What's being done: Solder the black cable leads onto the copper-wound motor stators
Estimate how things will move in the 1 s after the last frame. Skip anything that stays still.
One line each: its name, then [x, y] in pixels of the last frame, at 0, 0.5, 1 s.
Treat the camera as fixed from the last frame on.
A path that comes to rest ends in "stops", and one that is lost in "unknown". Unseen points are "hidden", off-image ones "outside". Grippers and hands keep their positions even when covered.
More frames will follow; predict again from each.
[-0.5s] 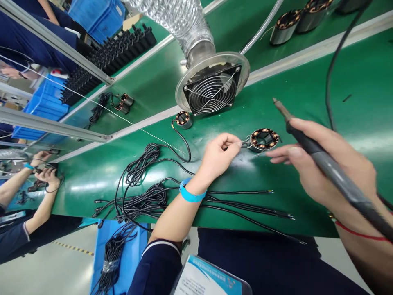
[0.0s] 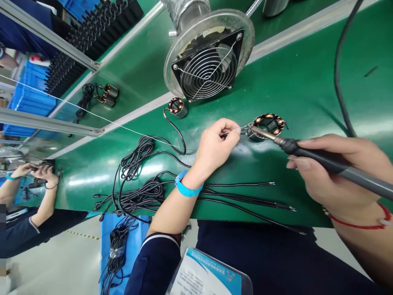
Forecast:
soldering iron: [329, 164] [324, 160] [320, 162]

